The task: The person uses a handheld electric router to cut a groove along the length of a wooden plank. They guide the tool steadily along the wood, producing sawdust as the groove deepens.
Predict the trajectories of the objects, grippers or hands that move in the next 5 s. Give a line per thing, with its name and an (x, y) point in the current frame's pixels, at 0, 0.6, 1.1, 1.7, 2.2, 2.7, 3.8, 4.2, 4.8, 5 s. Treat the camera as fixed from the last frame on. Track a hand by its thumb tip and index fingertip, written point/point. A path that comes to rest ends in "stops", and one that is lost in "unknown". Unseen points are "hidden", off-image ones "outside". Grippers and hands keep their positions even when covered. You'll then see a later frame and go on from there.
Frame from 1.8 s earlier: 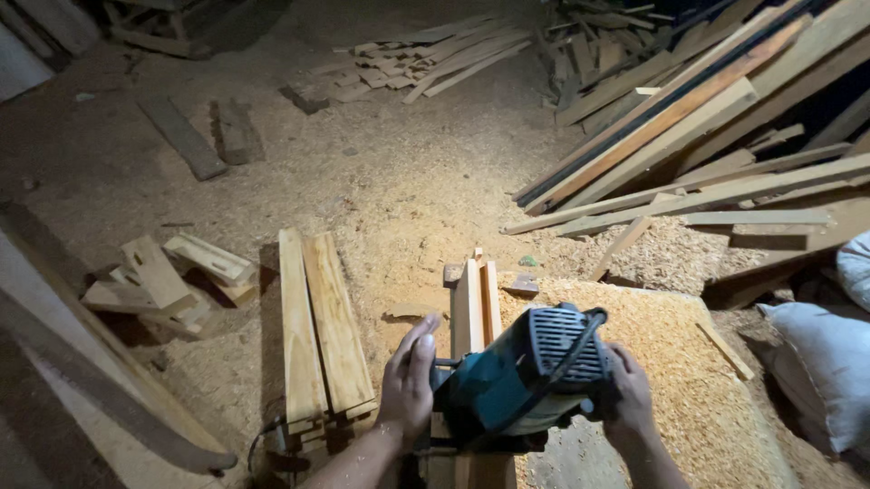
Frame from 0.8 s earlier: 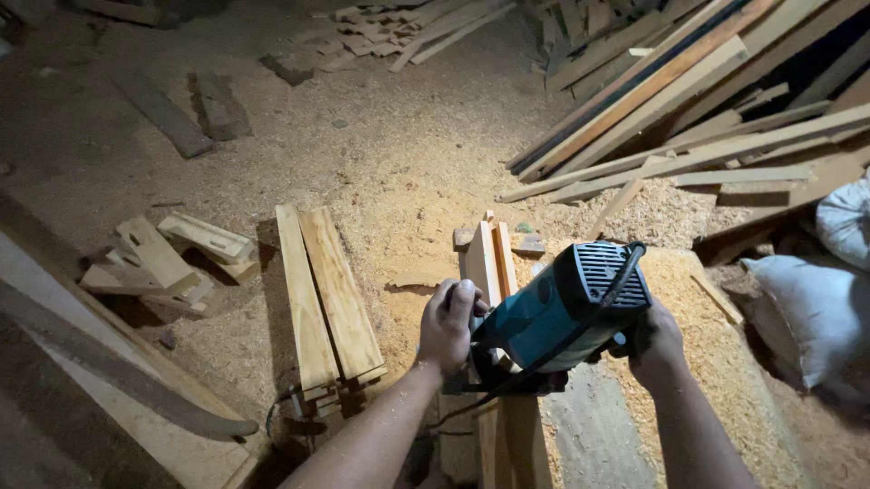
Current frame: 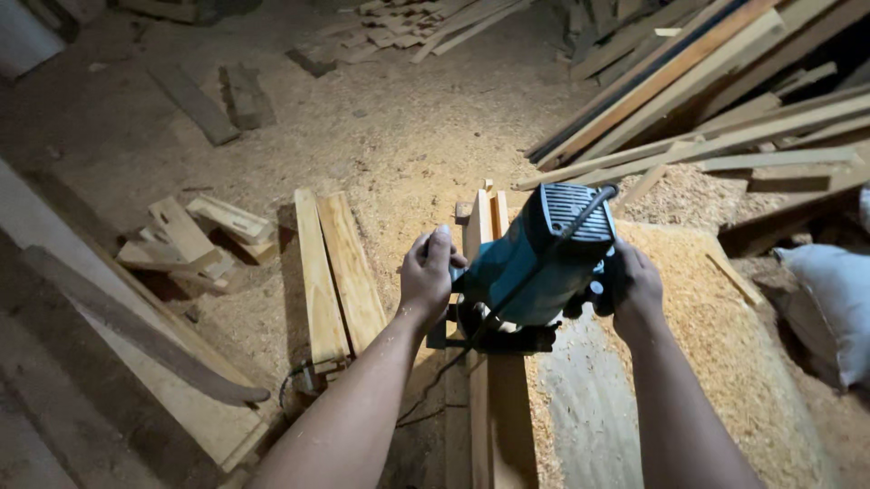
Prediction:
teal and black electric router: (537, 269) (536, 276) (532, 281) (529, 275) (531, 276) (534, 279) (535, 288) (536, 292) (538, 290) (540, 285)
left hand: (443, 228)/(454, 249) (444, 236)/(449, 264) (440, 240)/(452, 263) (439, 237)/(448, 258) (443, 236)/(450, 264) (440, 242)/(449, 265) (442, 250)/(450, 272) (442, 251)/(451, 275) (444, 250)/(453, 271) (444, 245)/(453, 271)
right hand: (622, 237)/(610, 253) (619, 247)/(605, 252) (615, 254)/(596, 258) (611, 248)/(595, 259) (615, 252)/(598, 258) (613, 255)/(599, 263) (614, 262)/(597, 272) (620, 264)/(601, 272) (622, 267)/(604, 273) (626, 261)/(605, 270)

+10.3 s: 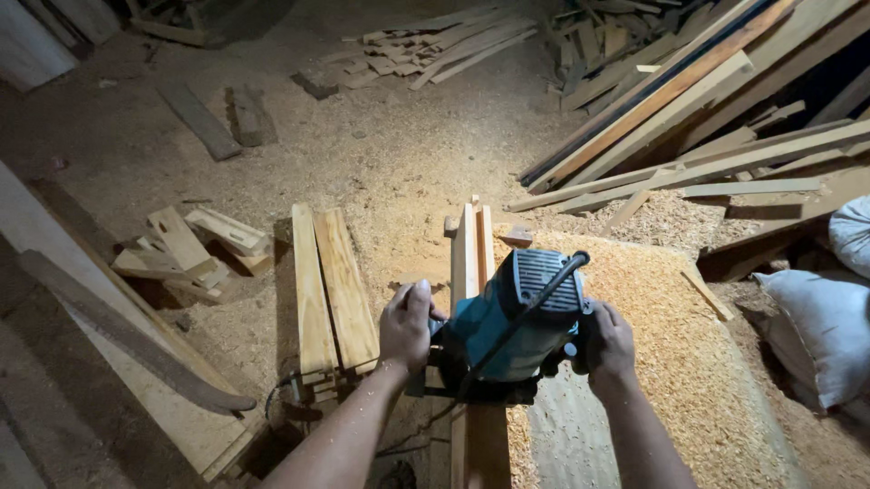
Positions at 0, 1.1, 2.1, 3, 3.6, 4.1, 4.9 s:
teal and black electric router: (514, 323) (511, 330) (517, 335) stops
left hand: (424, 286)/(431, 304) (423, 290)/(434, 308) (424, 294)/(435, 316) (424, 302)/(432, 325) (423, 304)/(433, 323) stops
right hand: (593, 302)/(580, 309) (593, 309)/(577, 316) (602, 314)/(583, 320) stops

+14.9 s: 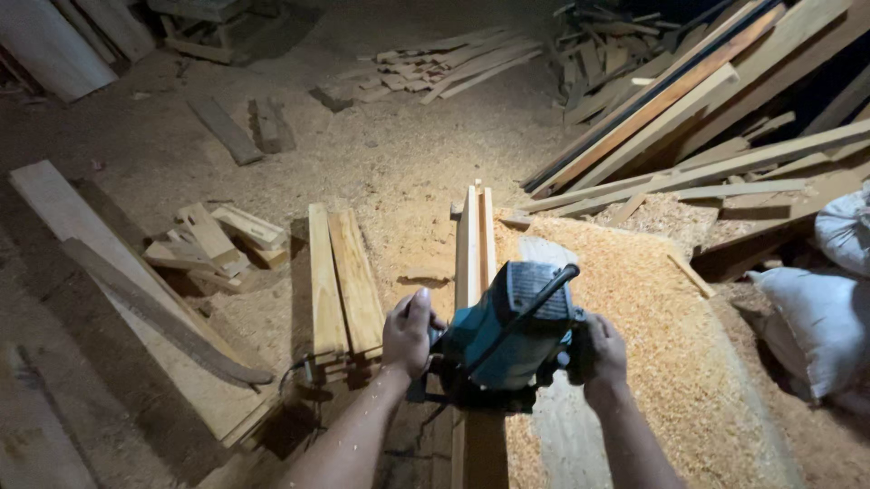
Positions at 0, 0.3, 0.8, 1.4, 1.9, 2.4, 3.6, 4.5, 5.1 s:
teal and black electric router: (506, 334) (509, 331) (507, 334) (505, 338) (504, 338) (503, 335) (510, 339) (510, 344) (530, 342)
left hand: (424, 291)/(435, 317) (424, 292)/(433, 320) (421, 293)/(432, 318) (421, 296)/(431, 323) (420, 294)/(432, 319) (420, 294)/(431, 321) (421, 300)/(432, 327) (418, 305)/(429, 331) (432, 366)/(412, 341)
right hand: (589, 311)/(574, 318) (591, 311)/(578, 322) (589, 313)/(577, 321) (587, 318)/(575, 327) (586, 315)/(572, 324) (586, 312)/(573, 322) (591, 317)/(577, 325) (593, 321)/(578, 328) (611, 325)/(595, 333)

